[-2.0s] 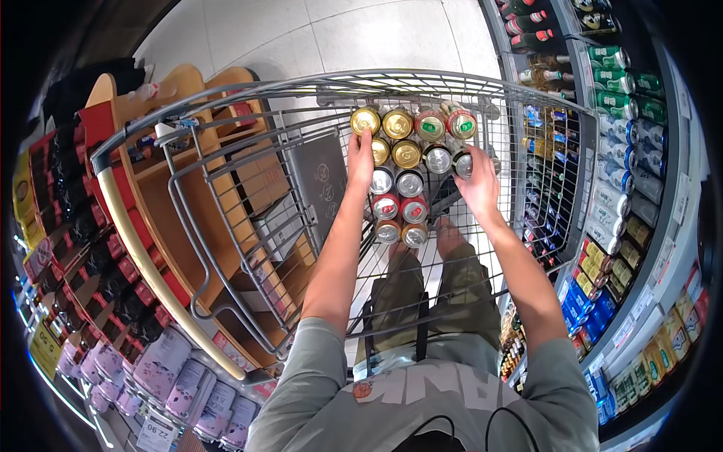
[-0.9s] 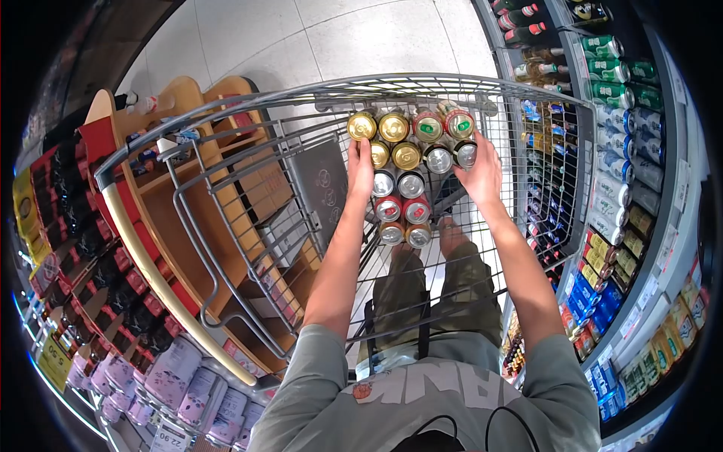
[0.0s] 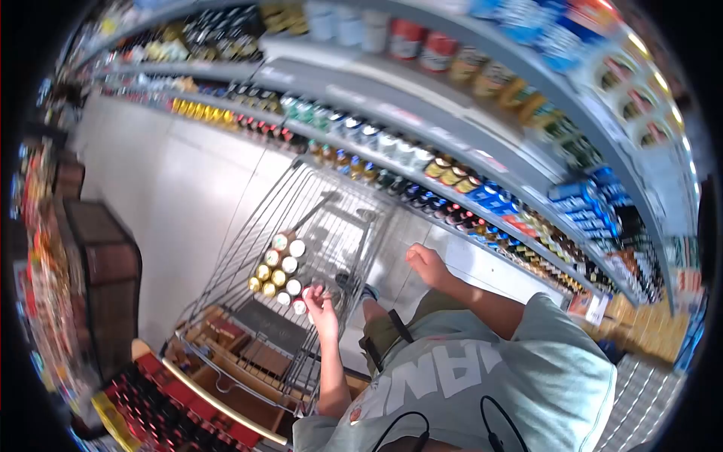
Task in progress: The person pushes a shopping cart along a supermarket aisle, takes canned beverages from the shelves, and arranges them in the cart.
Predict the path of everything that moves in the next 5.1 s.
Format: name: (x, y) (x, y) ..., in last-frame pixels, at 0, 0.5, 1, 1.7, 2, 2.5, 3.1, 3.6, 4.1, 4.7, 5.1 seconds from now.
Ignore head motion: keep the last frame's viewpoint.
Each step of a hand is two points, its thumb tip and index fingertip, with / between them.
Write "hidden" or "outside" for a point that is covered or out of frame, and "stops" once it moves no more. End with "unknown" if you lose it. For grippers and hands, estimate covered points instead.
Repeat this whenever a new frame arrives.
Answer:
blue beer can: (568, 193) (568, 193) (564, 197) (555, 206) (434, 252) (321, 277) (315, 272) (315, 270) (314, 271) (310, 271) (309, 261)
blue beer can: (576, 205) (576, 205) (576, 201) (577, 206) (480, 223) (338, 254) (324, 255) stops
left hand: (325, 294)/(312, 286) (563, 239)/(565, 222) (578, 204)/(592, 188) (557, 228)/(578, 208) (439, 284)/(446, 258) (320, 287)/(313, 270) (311, 275)/(304, 265) (310, 274)/(300, 265) (309, 277)/(298, 265) (309, 283)/(296, 273) (312, 289)/(305, 281)
right hand: (411, 256)/(408, 258) (607, 238)/(602, 236) (596, 225)/(610, 195) (598, 237)/(607, 206) (507, 256)/(502, 225) (335, 268)/(319, 245) (317, 265)/(308, 248) (314, 264)/(307, 247) (314, 266)/(308, 245) (314, 266)/(307, 246) (318, 265)/(311, 241)

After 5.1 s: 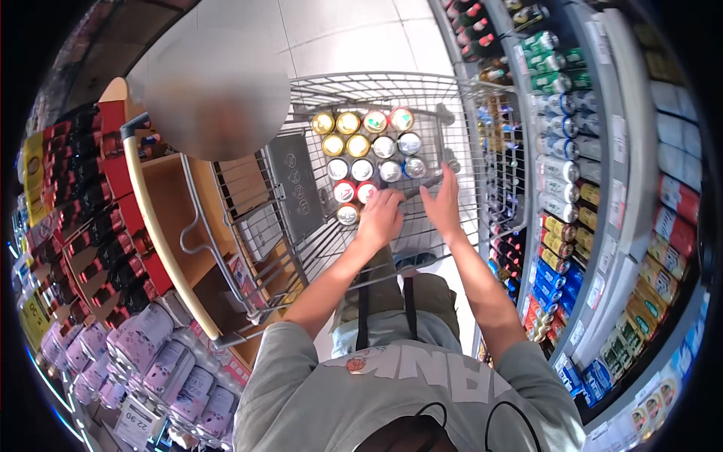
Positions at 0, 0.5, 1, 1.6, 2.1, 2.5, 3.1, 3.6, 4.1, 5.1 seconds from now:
blue beer can: hidden (570, 376) (570, 376) (572, 379) (569, 378) (569, 377) (569, 392) (503, 368) (399, 276) (389, 193)
blue beer can: hidden (563, 383) (563, 383) (566, 384) (562, 380) (564, 382) (562, 411) (521, 374) (458, 265) (416, 190)
left hand: (398, 209)/(402, 196) (491, 349)/(493, 343) (511, 391)/(515, 389) (565, 398)/(582, 391) (565, 394)/(578, 386) (565, 389)/(580, 381) (559, 405)/(582, 398) (495, 381)/(521, 373) (397, 284)/(402, 261) (391, 200)/(397, 185)
right hand: (422, 189)/(445, 164) (516, 348)/(513, 344) (500, 410)/(500, 406) (565, 401)/(575, 406) (564, 396)/(570, 395) (564, 394)/(571, 393) (555, 420)/(566, 428) (510, 392)/(540, 389) (453, 289)/(482, 263) (413, 203)/(426, 179)

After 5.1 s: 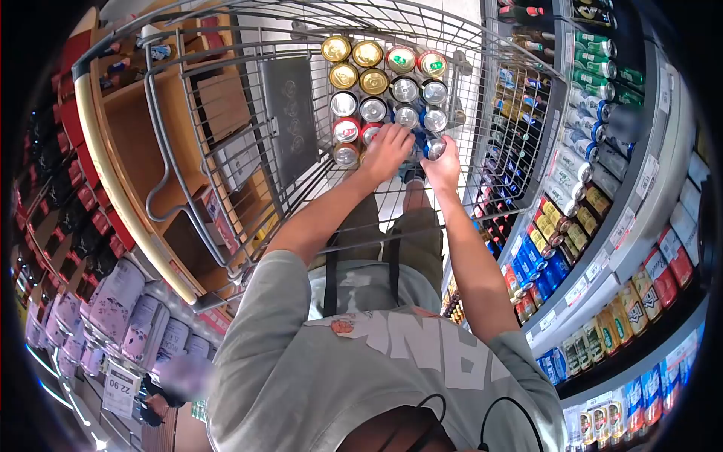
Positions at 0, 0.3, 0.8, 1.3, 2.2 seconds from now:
blue beer can: (403, 145) (401, 145) (401, 145) (401, 145) (436, 207)
blue beer can: (430, 145) (425, 143) (427, 144) (427, 145) (461, 210)
left hand: (402, 151)/(413, 136) (401, 150)/(412, 135) (399, 152)/(411, 138) (399, 158)/(411, 139) (456, 275)/(460, 269)
right hand: (424, 158)/(444, 136) (417, 154)/(438, 133) (417, 150)/(442, 134) (417, 150)/(441, 134) (476, 271)/(465, 272)

